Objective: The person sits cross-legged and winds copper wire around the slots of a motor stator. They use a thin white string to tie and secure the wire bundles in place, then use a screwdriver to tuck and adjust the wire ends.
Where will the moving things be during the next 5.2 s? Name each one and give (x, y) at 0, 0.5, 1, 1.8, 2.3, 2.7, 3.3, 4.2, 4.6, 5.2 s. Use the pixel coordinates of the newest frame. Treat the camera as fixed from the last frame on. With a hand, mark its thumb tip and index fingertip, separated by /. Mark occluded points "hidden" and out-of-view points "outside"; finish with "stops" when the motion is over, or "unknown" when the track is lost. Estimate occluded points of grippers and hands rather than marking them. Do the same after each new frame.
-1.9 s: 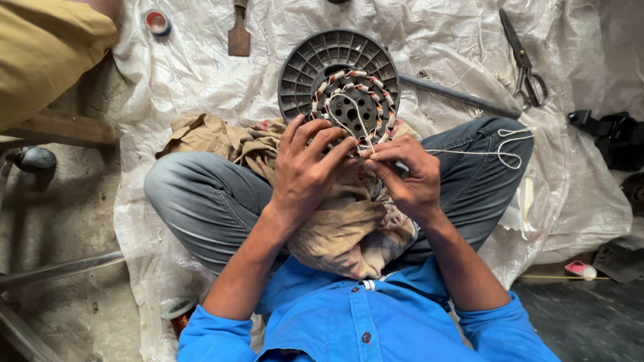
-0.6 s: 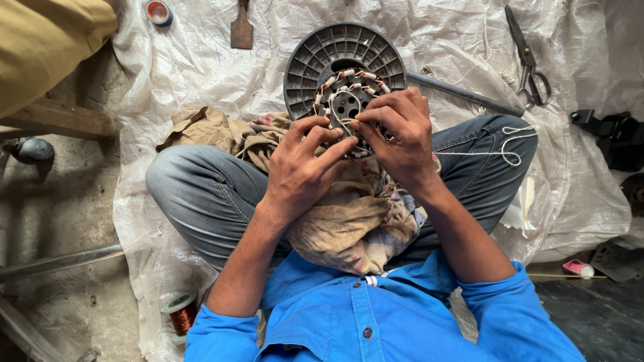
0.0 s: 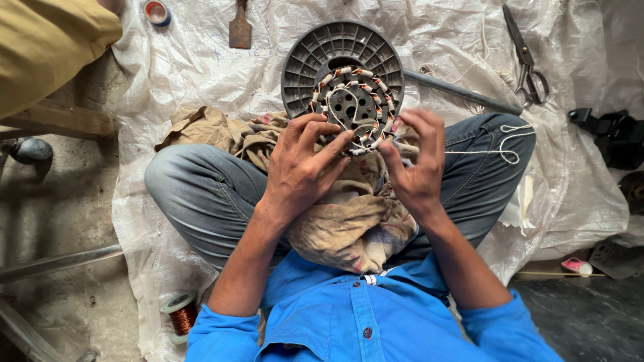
white string: (458, 153) (476, 152) (447, 175) (422, 184) (421, 179) (472, 181) (396, 208) (373, 178) (319, 192) (321, 194)
left hand: (343, 161)/(353, 137) (346, 165)/(353, 139) (339, 164)/(346, 140) (343, 164)/(344, 142) (374, 202)/(366, 193) (368, 209)/(357, 200) (383, 232)/(383, 220) (316, 202)/(321, 204) (351, 237)/(351, 233) (375, 243)/(376, 233)
right hand: (378, 146)/(399, 121) (599, 145)/(620, 136) (368, 179)/(368, 170) (350, 198)/(351, 200) (398, 206)/(401, 197) (613, 170)/(607, 155) (433, 241)/(427, 185) (511, 165)/(493, 136) (397, 201)/(380, 194) (378, 224)/(360, 204)

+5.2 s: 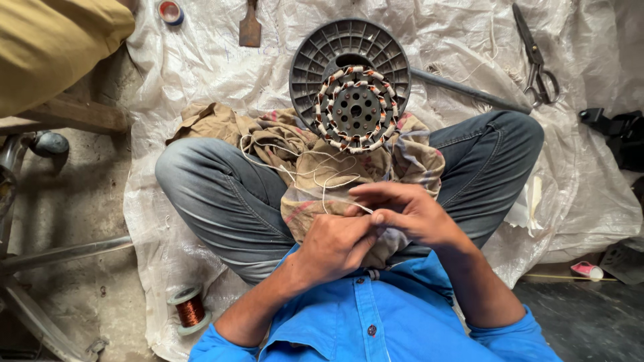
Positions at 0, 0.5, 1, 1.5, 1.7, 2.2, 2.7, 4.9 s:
white string: (324, 187) (324, 188) (348, 219) (341, 220) (340, 220) (338, 219) (339, 219) (428, 151)
left hand: (377, 236)/(378, 225) (369, 239)/(374, 227) (374, 180)/(373, 158) (354, 162)/(349, 156) (353, 159)/(349, 152) (346, 147)/(338, 142) (346, 149)/(342, 139) (346, 180)/(353, 181)
right hand: (380, 216)/(362, 197) (573, 113)/(572, 101) (380, 175)/(385, 164) (377, 154)/(386, 147) (378, 148)/(383, 142) (390, 123)/(398, 120) (377, 115)/(383, 113) unknown

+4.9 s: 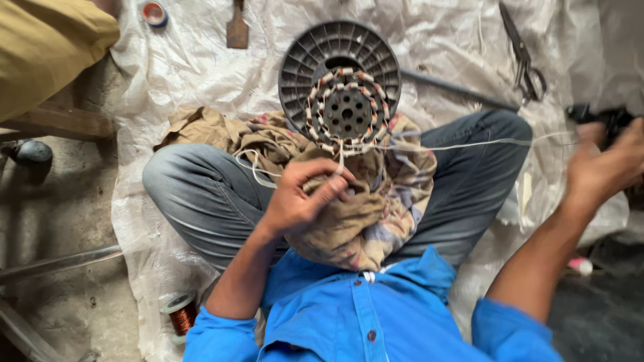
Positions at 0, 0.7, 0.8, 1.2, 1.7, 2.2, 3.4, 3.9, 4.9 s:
white string: (423, 149) (431, 141) (423, 142) (455, 133) (441, 148) (445, 147) (449, 140) (457, 138) (479, 131)
left hand: (341, 181)/(348, 181) (352, 187)/(355, 177) (354, 192)/(358, 180) (344, 180)/(348, 173) (342, 155)/(355, 150) (348, 131)/(355, 114) (340, 152)/(340, 139) (341, 153)/(346, 132) (335, 160)/(342, 136)

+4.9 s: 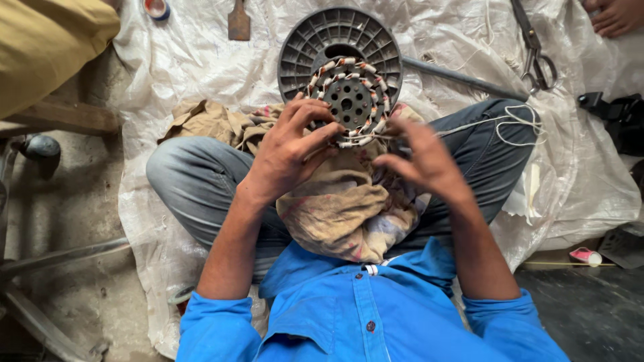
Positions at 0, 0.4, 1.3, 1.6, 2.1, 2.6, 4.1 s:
white string: (478, 124) (457, 141) (446, 124) (442, 106) (452, 128) hidden (250, 167)
copper-wound motor stator: (347, 104) (347, 104) (351, 87) (351, 82) (343, 91) (343, 102) (343, 102)
left hand: (334, 154)/(340, 130) (338, 153)/(339, 130) (340, 140)/(341, 116) (339, 135)/(341, 112) (341, 151)/(341, 137) (353, 203)/(345, 188) (361, 191)/(361, 165)
right hand: (380, 161)/(393, 126) (372, 174)/(363, 168) (347, 188)/(338, 170) (358, 170)/(349, 150) (361, 188)/(352, 173) unknown

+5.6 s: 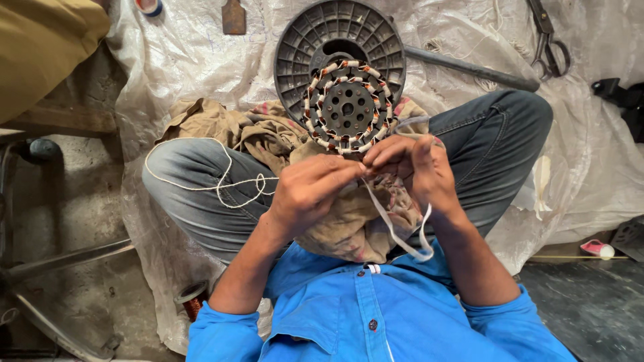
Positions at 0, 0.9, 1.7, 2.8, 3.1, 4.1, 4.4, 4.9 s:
white string: (221, 186) (220, 186) (223, 189) (222, 189) (225, 188) (300, 180) (301, 182) (294, 151)
left hand: (347, 180)/(359, 168) (342, 156)/(335, 152) (348, 164)/(332, 165) (340, 159)/(337, 144) (349, 164)/(345, 155) (376, 268)/(384, 263) (359, 261)/(372, 252) (370, 210)/(371, 195)
right hand: (425, 142)/(382, 163) (373, 150)/(379, 133) (372, 125)/(377, 121) (347, 128)/(347, 117) (354, 142)/(355, 111) (388, 193)/(385, 181) (374, 216)/(371, 203) (514, 193)/(515, 185)

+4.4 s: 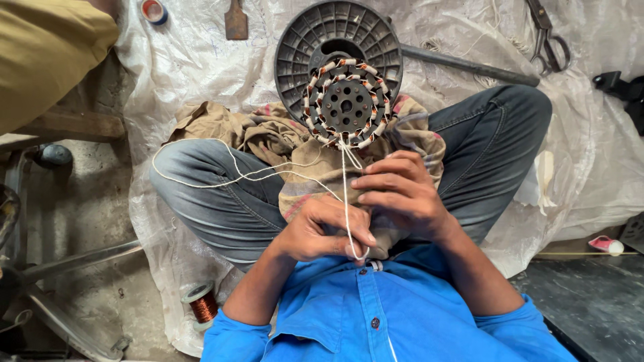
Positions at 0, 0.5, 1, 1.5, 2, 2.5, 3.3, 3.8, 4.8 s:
white string: (297, 175) (291, 148) (328, 149) (365, 150) (451, 128) (404, 161) (459, 129) (463, 127) (457, 124)
left hand: (355, 251)/(369, 242) (366, 202)/(366, 187) (332, 147)/(303, 114) (323, 137)/(326, 123) (339, 141)/(339, 123) (331, 141)/(331, 121) (350, 140)/(360, 127) (333, 125)/(337, 110) (333, 144)/(338, 130)
right hand: (371, 209)/(367, 196) (508, 180)/(509, 171) unknown

